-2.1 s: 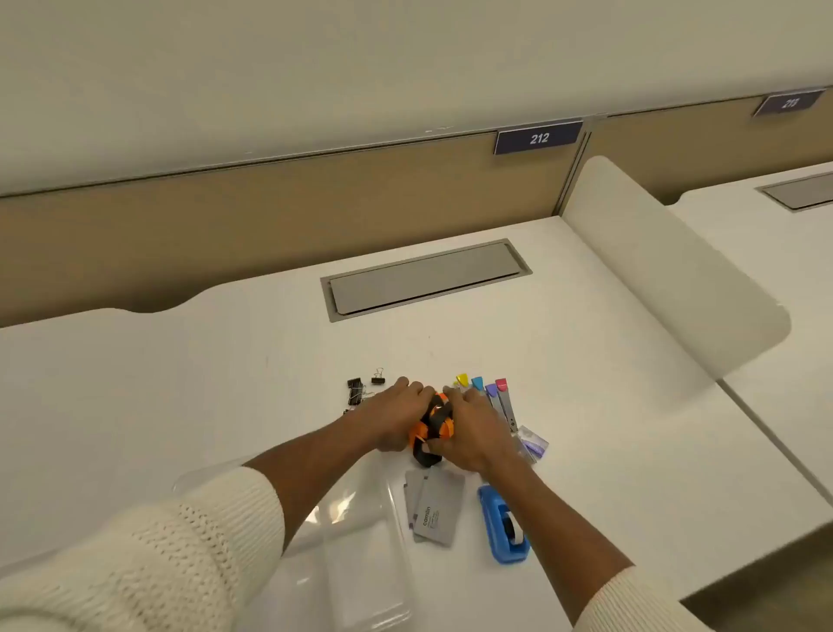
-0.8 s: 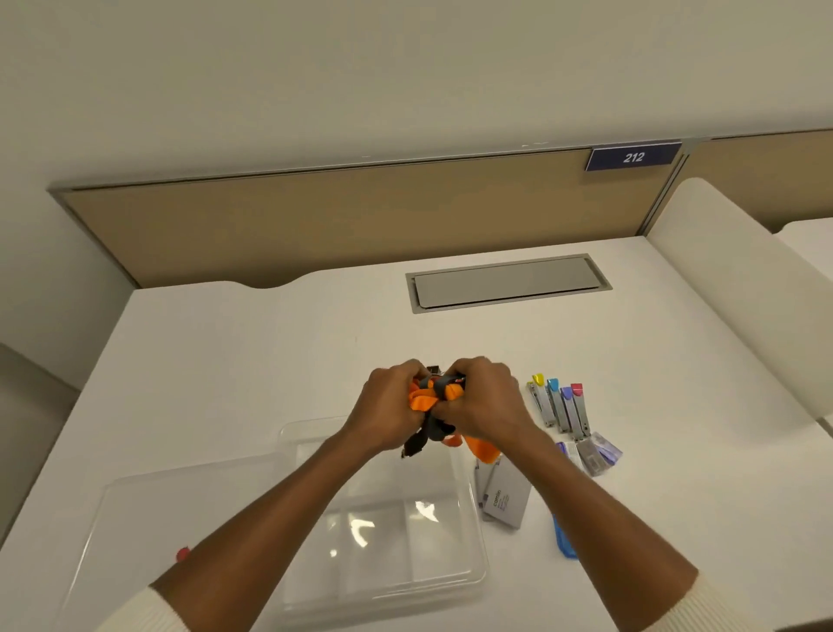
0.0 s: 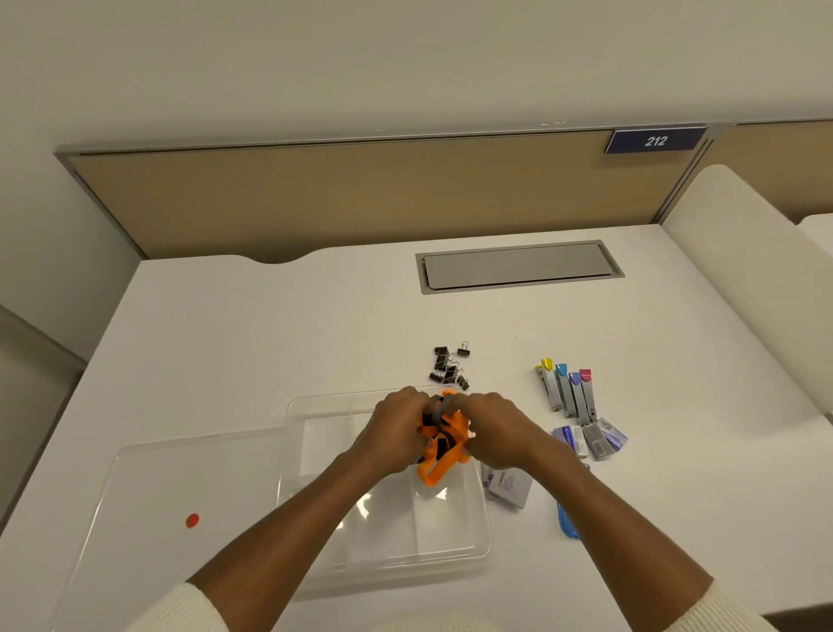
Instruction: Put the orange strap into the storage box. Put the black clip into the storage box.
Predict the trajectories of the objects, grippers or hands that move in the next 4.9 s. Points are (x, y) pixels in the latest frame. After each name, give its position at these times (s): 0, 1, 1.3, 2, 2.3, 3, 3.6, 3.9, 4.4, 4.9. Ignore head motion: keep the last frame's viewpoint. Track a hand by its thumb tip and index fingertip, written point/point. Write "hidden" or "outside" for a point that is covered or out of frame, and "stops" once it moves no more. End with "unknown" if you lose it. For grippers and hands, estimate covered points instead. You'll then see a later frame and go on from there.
orange and black strap: (442, 443) (441, 430) (447, 428) (447, 426) (443, 426) stops
left hand: (423, 433)/(428, 420) (438, 451)/(434, 452) (439, 447)/(443, 452) (435, 437)/(435, 434) (427, 442)/(436, 424) (434, 362)/(433, 335) (441, 377)/(444, 351) (441, 373)/(440, 352) (449, 371)/(442, 351) (444, 373)/(450, 353)
right hand: (458, 442)/(443, 419) (454, 432)/(447, 414) (458, 417)/(448, 392) (461, 427)/(452, 415) (452, 433)/(455, 431) (461, 374)/(486, 335) (444, 381)/(454, 346) (449, 382)/(454, 353) (442, 379)/(448, 351) (470, 371)/(469, 364)

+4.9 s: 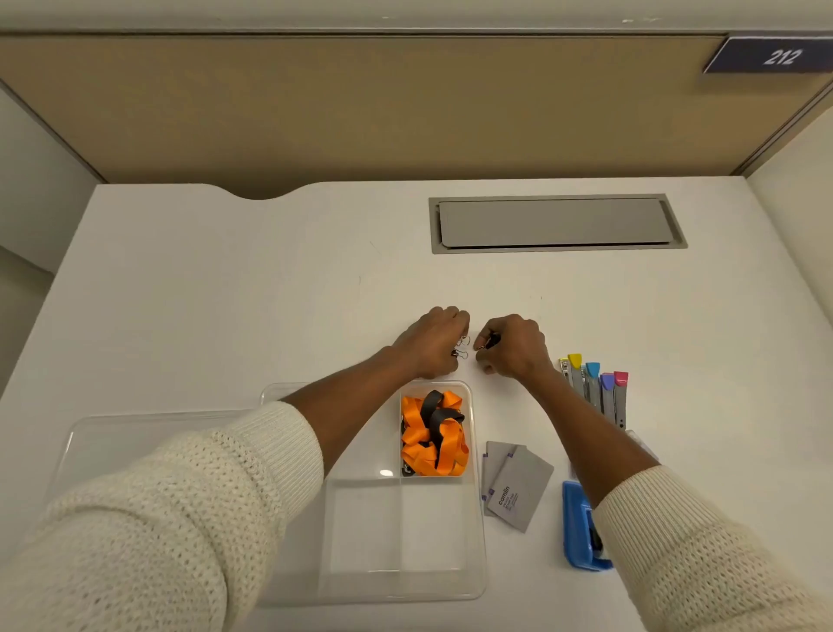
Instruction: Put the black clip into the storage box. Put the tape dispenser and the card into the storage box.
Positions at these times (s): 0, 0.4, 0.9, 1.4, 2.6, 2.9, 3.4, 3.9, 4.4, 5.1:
bunch of black binder clips: (470, 345) (471, 334) (374, 395) (377, 423) (361, 436) stops
blue tape dispenser: (583, 526) (583, 526) (583, 526) (583, 526) (589, 530) (585, 528) (585, 525) (583, 541) (471, 540) (429, 513)
gray cards: (517, 485) (517, 485) (517, 485) (517, 485) (541, 472) (535, 487) (524, 517) (543, 540) (374, 556) (382, 551)
left hand: (449, 360)/(459, 337) (459, 353)/(461, 323) (365, 417)/(363, 384) (361, 459)/(359, 432) (501, 528)/(554, 463) (499, 522)/(538, 463) (508, 530)/(528, 457) (539, 587)/(554, 479) (392, 599)/(397, 487) (393, 575)/(389, 477)
right hand: (481, 360)/(480, 352) (493, 345)/(496, 339) (397, 411)/(395, 400) (367, 445)/(370, 410) (571, 541)/(608, 501) (559, 551)/(609, 508) (562, 548)/(608, 508) (566, 557)/(619, 511) (460, 568)/(492, 497) (418, 549)/(435, 500)

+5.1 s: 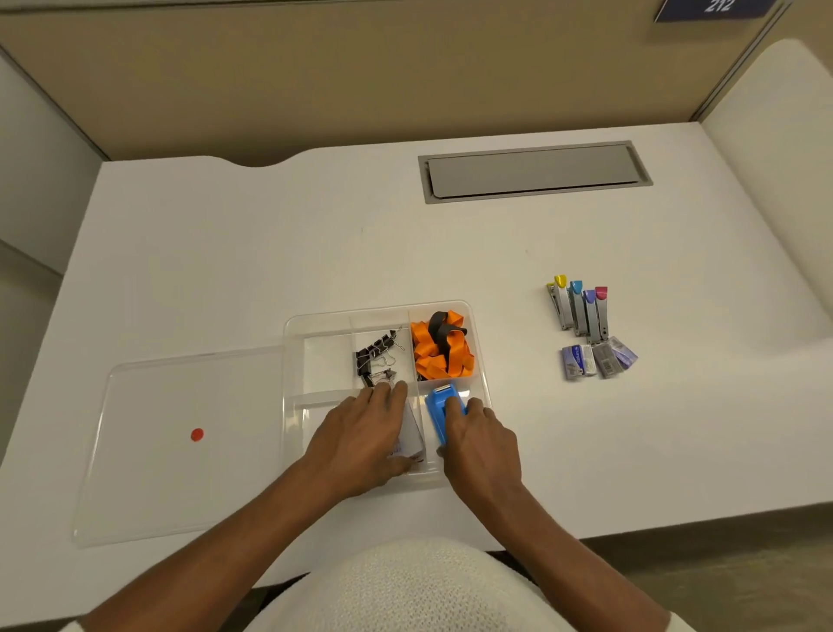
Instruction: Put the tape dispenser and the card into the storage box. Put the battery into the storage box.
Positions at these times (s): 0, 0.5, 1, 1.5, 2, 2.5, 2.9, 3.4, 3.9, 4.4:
gray cards: (409, 431) (411, 439) (395, 431) (380, 439) (372, 439) (370, 439) (387, 428) stops
blue and gray battery packs: (597, 358) (597, 358) (597, 358) (597, 358) (597, 358) (597, 358) (597, 358) (601, 359) (607, 354) (593, 376)
left hand: (419, 455)/(408, 379) (416, 445)/(406, 397) (353, 416)/(342, 397) (284, 395)/(274, 379) (286, 395)/(275, 379) (286, 397)/(271, 380) (383, 386)/(361, 358) (572, 389)/(563, 354) (593, 381)/(589, 341) (579, 386)/(575, 362)
right hand: (438, 438)/(448, 398) (437, 439)/(446, 402) (406, 431)/(413, 406) (388, 445)/(380, 398) (381, 444)/(386, 399) (380, 442)/(384, 389) (493, 383)/(504, 360) (610, 367)/(642, 350) (600, 360)/(623, 334) (587, 375)/(595, 364)

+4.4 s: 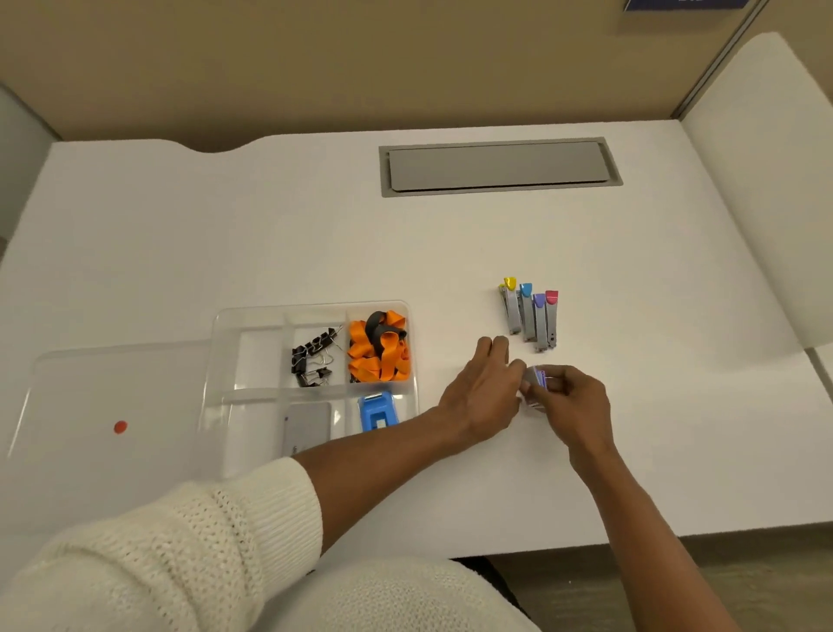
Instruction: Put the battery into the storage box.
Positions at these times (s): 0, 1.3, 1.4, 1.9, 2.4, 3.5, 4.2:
blue and gray battery packs: (535, 384) (157, 457) (155, 458) (144, 447) (173, 448) (222, 462) (228, 462)
left hand: (515, 394)/(514, 369) (152, 463)/(132, 431) (153, 462)/(133, 430) (163, 448)/(145, 419) (159, 424)/(191, 415) (189, 454)/(186, 451) (194, 449)/(188, 451)
right hand: (524, 384)/(533, 372) (218, 470)/(217, 453) (210, 475)/(215, 459) (227, 434)/(206, 428) (161, 452)/(168, 402) (229, 438)/(222, 431) (229, 447)/(230, 434)

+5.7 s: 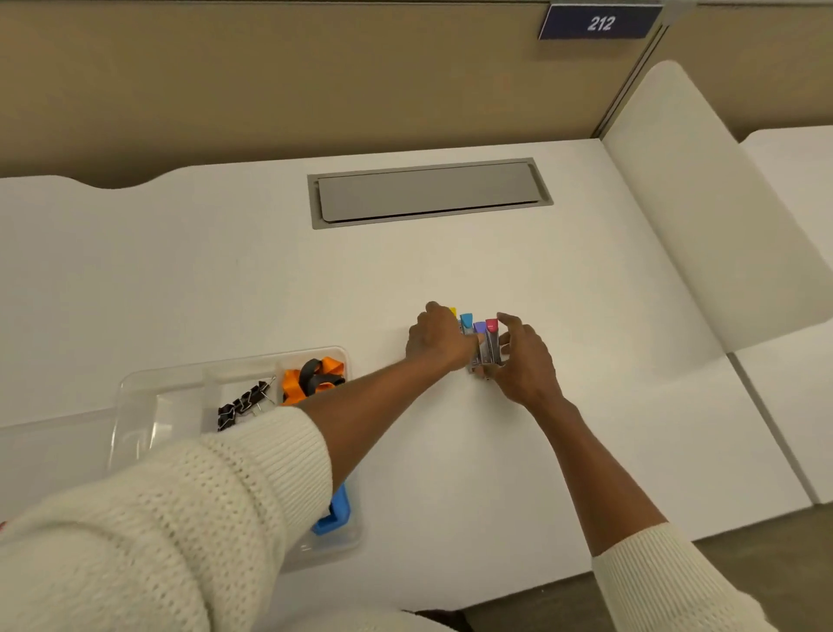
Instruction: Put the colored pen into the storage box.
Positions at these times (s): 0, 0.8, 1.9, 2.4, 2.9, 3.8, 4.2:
gray pens with colored caps: (476, 337) (485, 338) (258, 466) (251, 492) (243, 474) (146, 424) (153, 421)
left hand: (480, 336)/(440, 318) (463, 356)/(452, 343) (162, 433)/(145, 421) (182, 429)/(135, 406) (172, 427)/(118, 392) (119, 431)/(101, 442) (120, 432)/(111, 437)
right hand: (474, 373)/(501, 317) (486, 357)/(503, 335) (236, 504)/(257, 462) (222, 520)/(250, 477) (214, 510)/(241, 464) (143, 431)/(166, 384) (152, 426)/(182, 376)

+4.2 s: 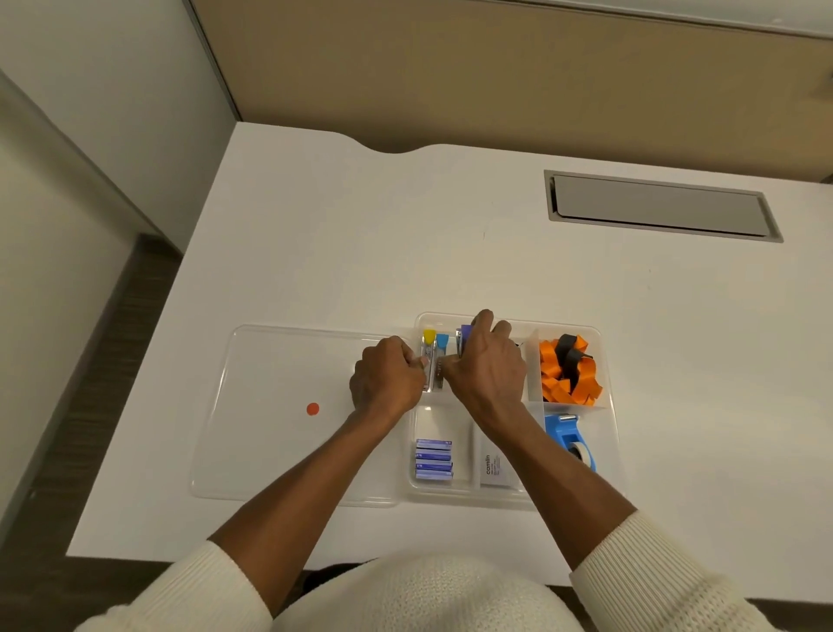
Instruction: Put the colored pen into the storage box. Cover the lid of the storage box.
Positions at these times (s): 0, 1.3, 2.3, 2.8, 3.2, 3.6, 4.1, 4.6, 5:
clear plastic lid with red dot: (312, 409) (312, 409) (315, 407) (263, 385) (337, 366) (481, 385) (508, 396) stops
left hand: (419, 356)/(407, 359) (365, 354)/(351, 367) (239, 391)/(204, 399) (138, 375)/(145, 376) (226, 377)/(231, 369) (416, 383)/(377, 360) (458, 405)/(411, 371) (445, 395)/(401, 372) (489, 379)/(434, 322)
right hand: (445, 358)/(477, 323) (407, 409)/(400, 392) (336, 504)/(344, 432) (301, 445)/(332, 390) (403, 399)/(445, 344) (541, 435)/(583, 385) (563, 439)/(604, 391) (571, 403)/(597, 389) (560, 397)/(597, 341)

